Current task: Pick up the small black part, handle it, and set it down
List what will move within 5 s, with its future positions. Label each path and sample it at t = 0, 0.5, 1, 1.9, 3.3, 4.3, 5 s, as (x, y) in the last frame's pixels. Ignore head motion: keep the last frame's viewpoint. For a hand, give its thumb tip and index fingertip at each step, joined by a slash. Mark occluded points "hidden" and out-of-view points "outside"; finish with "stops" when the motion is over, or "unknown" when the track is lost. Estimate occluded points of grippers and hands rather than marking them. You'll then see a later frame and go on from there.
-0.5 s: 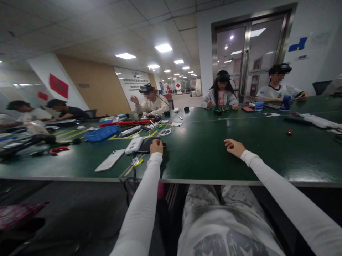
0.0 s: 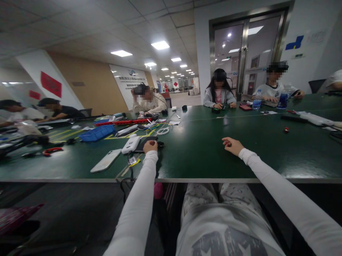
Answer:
small black part: (161, 144) (161, 144) (161, 144) (163, 144) (201, 143) (222, 142) (222, 142)
left hand: (156, 143)/(155, 142) (159, 143)/(157, 143) (160, 143)/(157, 143) (165, 143)/(164, 143) (204, 144)/(205, 142) (220, 144)/(221, 141) (220, 144)/(221, 140)
right hand: (226, 148)/(223, 141) (226, 148)/(222, 140) (226, 148)/(222, 141) (226, 148)/(222, 141) (222, 149)/(220, 139) (222, 151)/(220, 136) (222, 151)/(219, 134)

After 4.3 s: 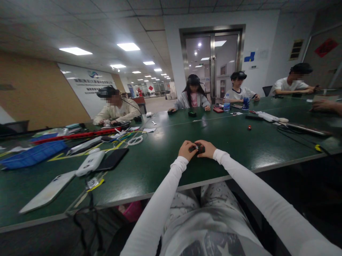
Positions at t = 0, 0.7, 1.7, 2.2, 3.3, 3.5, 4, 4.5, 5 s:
small black part: (198, 149) (198, 148) (198, 149) (197, 149) (128, 160) (127, 163) (128, 163) stops
left hand: (196, 150)/(197, 147) (196, 150)/(197, 146) (174, 138)/(172, 136) (192, 145)/(191, 144) (128, 159)/(127, 159) (122, 159)/(121, 159) (125, 160)/(124, 161) stops

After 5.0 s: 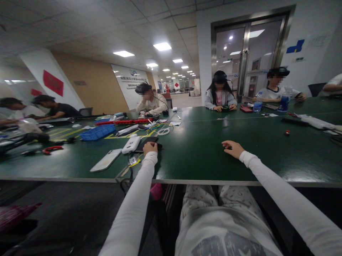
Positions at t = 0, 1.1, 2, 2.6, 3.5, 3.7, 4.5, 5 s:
small black part: (159, 146) (158, 146) (159, 146) (178, 144) (224, 144) stops
left hand: (156, 144)/(154, 145) (159, 145)/(157, 144) (161, 145)/(161, 143) (178, 146)/(181, 143) (220, 145)/(223, 142) stops
right hand: (226, 150)/(222, 144) (226, 150)/(222, 144) (226, 150)/(222, 145) (226, 150)/(222, 144) (223, 151)/(222, 138) stops

